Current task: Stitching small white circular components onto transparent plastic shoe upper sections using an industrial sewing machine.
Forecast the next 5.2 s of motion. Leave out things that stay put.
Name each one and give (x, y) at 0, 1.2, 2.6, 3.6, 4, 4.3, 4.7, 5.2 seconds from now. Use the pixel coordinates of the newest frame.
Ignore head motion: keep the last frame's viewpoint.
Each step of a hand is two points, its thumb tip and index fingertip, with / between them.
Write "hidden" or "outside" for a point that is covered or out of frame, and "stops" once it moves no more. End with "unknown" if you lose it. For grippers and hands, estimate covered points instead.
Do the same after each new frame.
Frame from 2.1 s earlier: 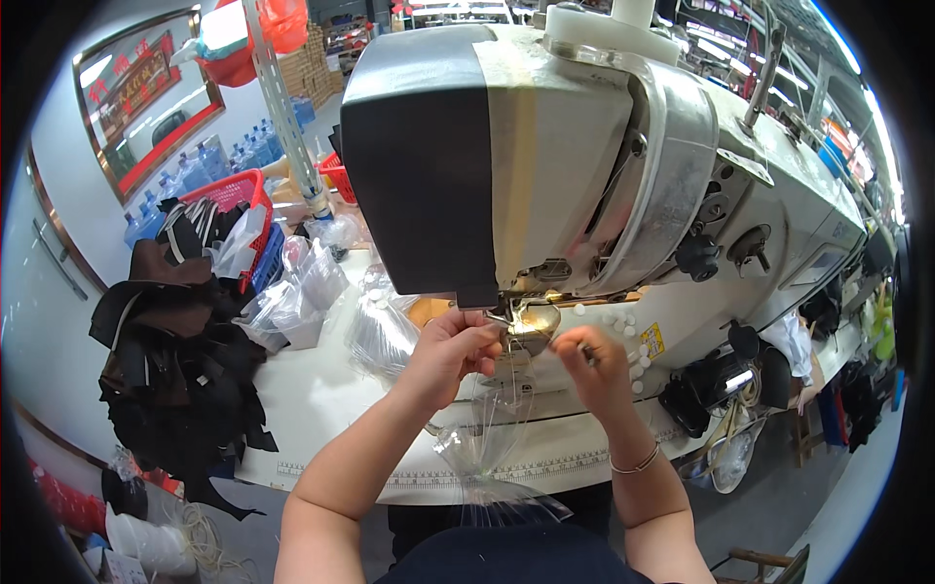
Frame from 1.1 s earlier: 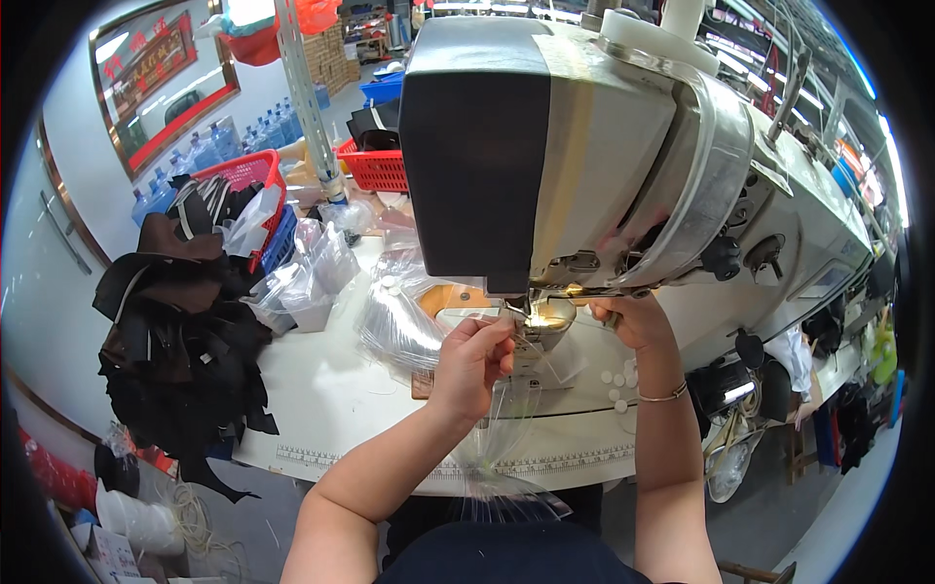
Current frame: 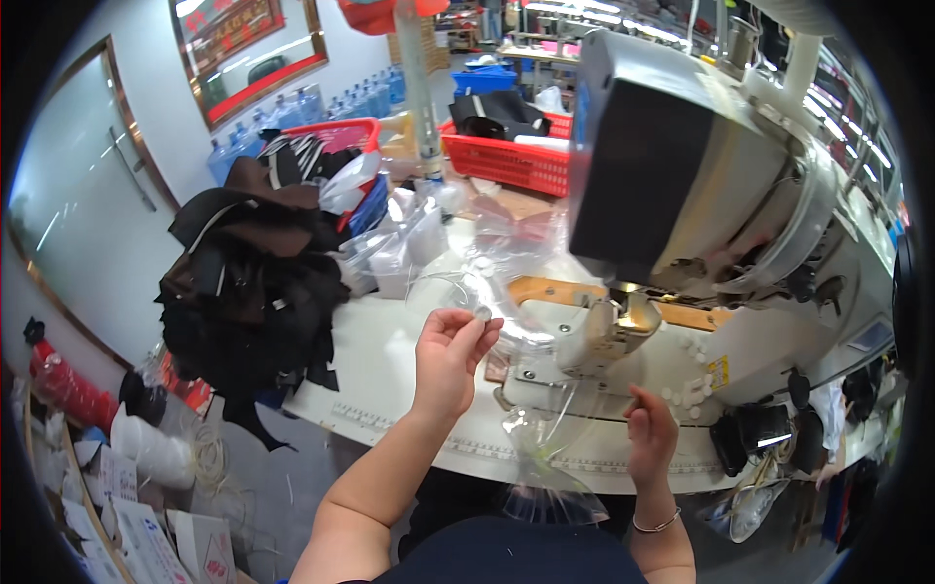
metal thread snips: (636, 407) (562, 395) (612, 405) (666, 422) (693, 438) (680, 442) stops
clear plastic strip with white disc: (482, 314) (502, 394) (476, 346) hidden hidden hidden hidden hidden
small white disc: hidden hidden hidden hidden (666, 428) (649, 434) stops
left hand: (477, 324)/(467, 315) (499, 404)/(492, 376) (460, 342)/(459, 332) (558, 392)/(567, 380) (652, 436)/(662, 421) (638, 443)/(647, 433) stops
right hand: (637, 409)/(634, 393) (551, 399)/(556, 373) (592, 402)/(603, 388) (667, 427)/(675, 418) (668, 432)/(663, 431) (647, 443)/(648, 438) stops

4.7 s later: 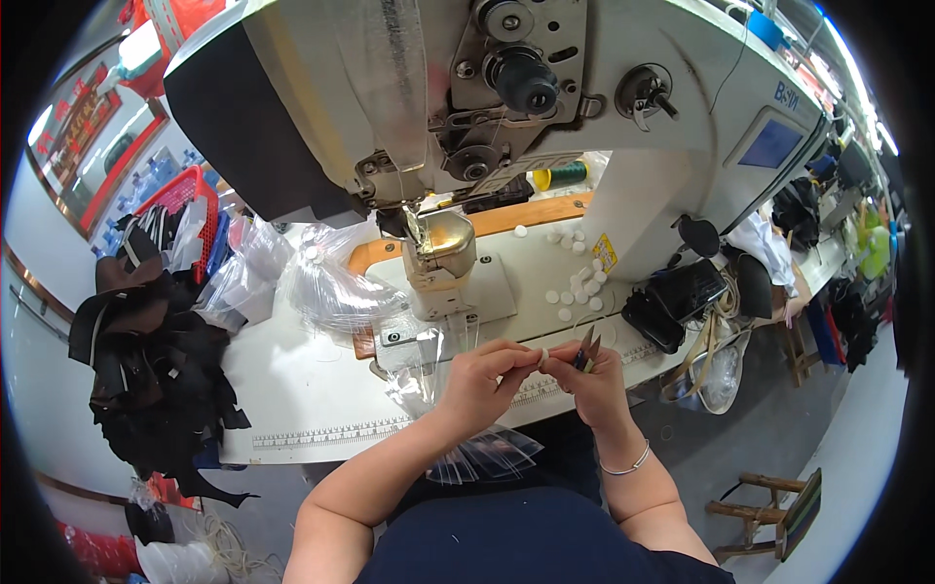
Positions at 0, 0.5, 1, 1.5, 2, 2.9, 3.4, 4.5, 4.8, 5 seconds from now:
metal thread snips: (586, 349) (584, 349) (577, 355) (576, 316) (551, 354) (539, 355) (508, 397) (492, 363) (495, 372) (495, 373)
small white disc: (544, 355) (542, 355) (534, 353) (512, 350) (411, 381) (439, 396) (462, 406) (458, 391) stops
clear plastic strip: hidden hidden hidden hidden (417, 386) (396, 374) (437, 374) (441, 376) stops
left hand: (530, 367)/(536, 355) (528, 365)/(536, 355) (522, 364)/(529, 352) (503, 353)/(509, 348) (404, 374)/(391, 356) (374, 362)/(368, 350) (434, 387)/(441, 372) (445, 394)/(447, 389) (447, 398)/(448, 390) (441, 397)/(439, 384)
right hand: (547, 365)/(548, 359) (545, 364)/(546, 360) (537, 364)/(540, 359) (557, 323)/(566, 318) (525, 363)/(528, 362) (512, 371)/(508, 369) (481, 401)/(481, 396) (471, 391)/(467, 393) (468, 400)/(466, 392) (468, 402)/(467, 396)

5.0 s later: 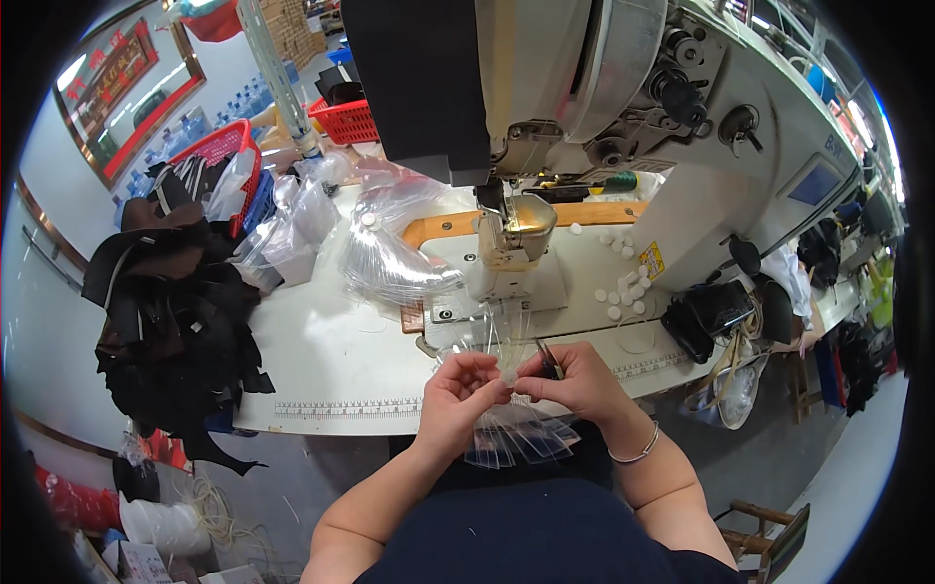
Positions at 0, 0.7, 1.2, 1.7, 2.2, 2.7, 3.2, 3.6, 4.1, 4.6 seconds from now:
metal thread snips: (549, 361) (551, 362) (549, 369) (547, 367) (550, 368) (551, 367) (549, 360) (539, 368) (538, 367) (557, 318)
small white disc: (508, 378) (511, 382) (511, 387) (510, 386) (509, 385) (509, 384) (509, 389) (505, 390) (503, 384) (493, 325)
clear plastic strip: (500, 364) (498, 375) (492, 378) (489, 377) (492, 376) (494, 376) (499, 383) (497, 384) (497, 378) (492, 317)
left hand: (494, 379)/(493, 366) (490, 383)/(501, 373) (496, 389)/(503, 378) (495, 386)/(497, 370) (496, 385)/(497, 371) (489, 391)/(494, 373) (495, 385)/(484, 365) (493, 388)/(484, 368) (495, 384)/(489, 368) (481, 329)/(476, 326)
right hand: (521, 386)/(518, 380) (524, 389)/(519, 382) (524, 394)/(520, 385) (522, 394)/(519, 386) (524, 392)/(521, 383) (525, 390)/(522, 382) (523, 377)/(516, 378) (516, 393)/(515, 388) (510, 388)/(513, 385) (545, 298)/(541, 284)

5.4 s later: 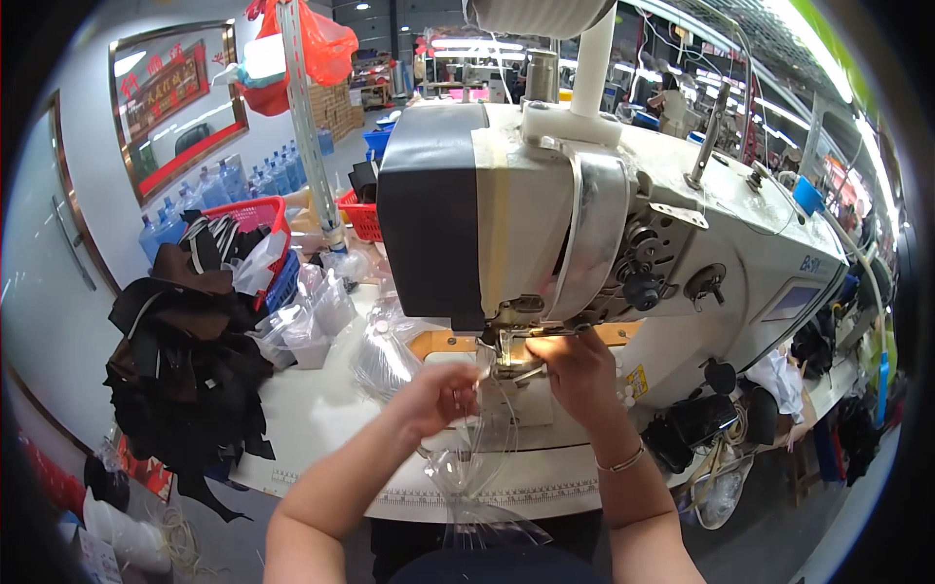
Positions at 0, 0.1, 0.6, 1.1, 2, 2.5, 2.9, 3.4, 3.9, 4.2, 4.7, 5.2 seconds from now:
metal thread snips: (533, 372) (546, 359) (559, 380) (558, 389) (574, 376) (583, 370) (572, 393) (555, 425) (541, 407) (550, 385) (556, 356) (551, 393)
small white disc: (486, 371) (489, 369) (499, 360) (501, 359) (494, 359) (489, 356) (494, 358) (498, 358) (501, 359) (504, 356) (500, 357) (496, 358)
clear plastic strip: (488, 368) (491, 360) (499, 363) (498, 362) (494, 367) (492, 366) (496, 364) (489, 367) (499, 363) (506, 361) (508, 360) (495, 365)
left hand: (468, 370)/(468, 376) (469, 340)/(469, 348) (490, 335)/(494, 300) (486, 349)/(493, 326) (478, 349)/(477, 352) (482, 354)/(480, 360) (484, 360)/(481, 363) (465, 382)/(477, 346) (461, 370)/(482, 357) (469, 384)/(489, 361) (483, 394)/(487, 365) (483, 355)/(492, 365)
right hand: (556, 357)/(537, 344) (557, 346)/(539, 328) (575, 363)/(562, 347) (575, 371)/(563, 355) (563, 343)/(558, 326) (554, 377)/(557, 378) (565, 347)/(569, 336) (539, 401)/(538, 387) (559, 381)/(539, 369) (562, 367)/(543, 354) (551, 344)/(542, 332) (555, 365)/(546, 354)

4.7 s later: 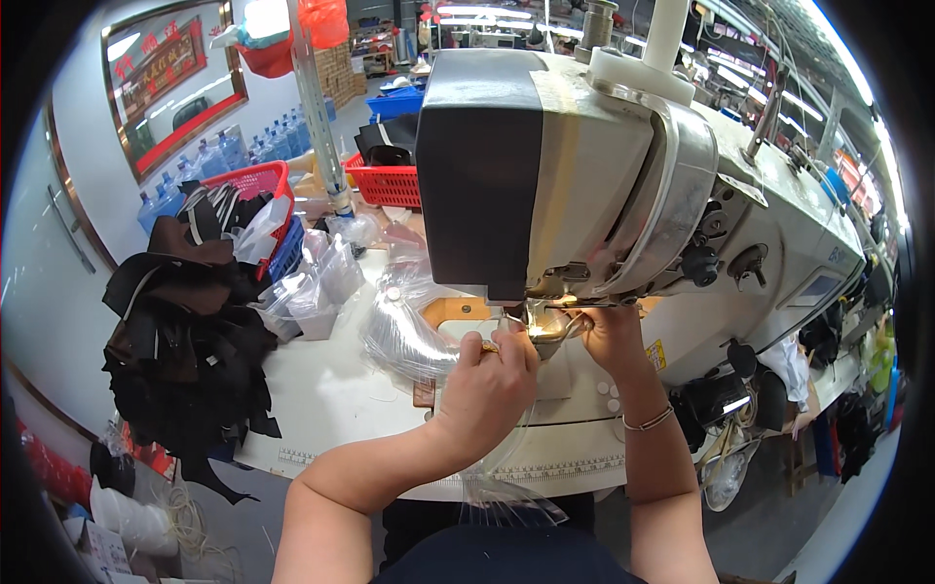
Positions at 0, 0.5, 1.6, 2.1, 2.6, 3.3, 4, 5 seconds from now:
metal thread snips: (580, 327) (575, 366) (570, 412) (580, 404) (598, 365) (576, 376) (590, 364) hidden
clear plastic strip: (532, 330) (518, 335) (511, 328) (520, 337) (525, 334) (522, 337) (520, 338) (529, 336)
left hand: (506, 366)/(512, 336) (506, 324)/(514, 334) (491, 286)/(491, 273) (479, 335)/(508, 320) (492, 353)/(512, 331) (504, 333)/(504, 327) (498, 330)/(500, 327) (520, 334)/(513, 336)
right hand: (574, 314)/(567, 302) (579, 337)/(571, 324) (543, 394)/(547, 374) (581, 375)/(573, 366) (602, 336)/(586, 331) (577, 349)/(562, 332) (558, 366)/(562, 368) (603, 306)/(604, 304)

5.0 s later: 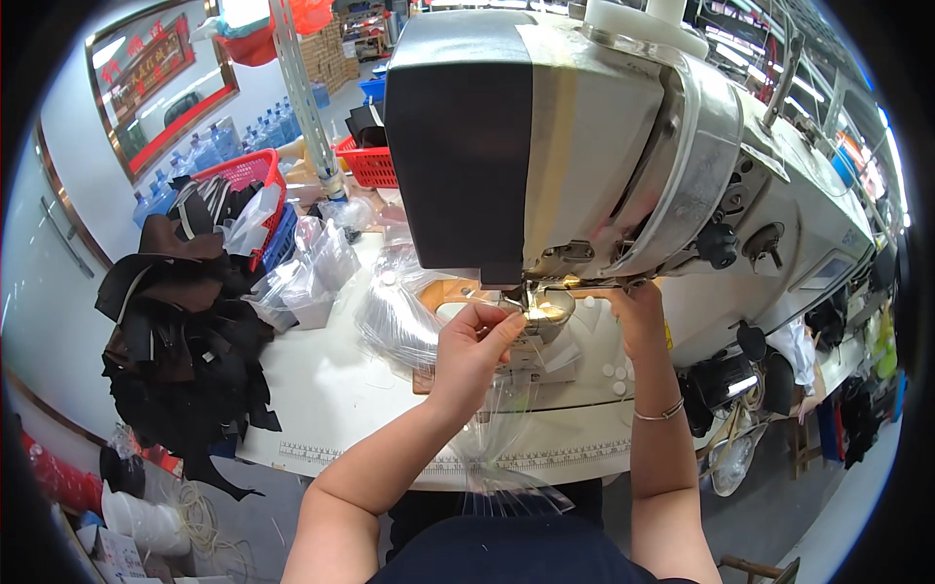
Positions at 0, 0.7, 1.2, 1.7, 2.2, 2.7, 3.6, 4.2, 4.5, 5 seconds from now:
metal thread snips: hidden (500, 412) (403, 407) (430, 406) (585, 471) (443, 440) (453, 439) (449, 440) (462, 438) (457, 440)
small white disc: (526, 312) (386, 349) (397, 418) (413, 420) (418, 433) (418, 442) (425, 447) (428, 447) (427, 446) (424, 439)
clear plastic strip: (526, 320) (377, 346) (385, 398) (398, 404) (418, 455) stops
left hand: (516, 318)/(509, 320) (375, 351)/(363, 330) (388, 424)/(371, 382) (408, 429)/(388, 385) (414, 455)/(420, 455) (422, 459)/(429, 464) (423, 453)/(431, 467) (424, 451)/(430, 467) (422, 450)/(427, 466) (418, 449)/(425, 459)
right hand: (603, 286)/(604, 284) (490, 424)/(491, 382) (425, 419)/(417, 393) (440, 414)/(438, 397) (576, 496)/(588, 438) (449, 452)/(450, 429) (460, 451)/(457, 430) (458, 451)/(455, 430) (464, 444)/(463, 422) (466, 454)/(462, 431)

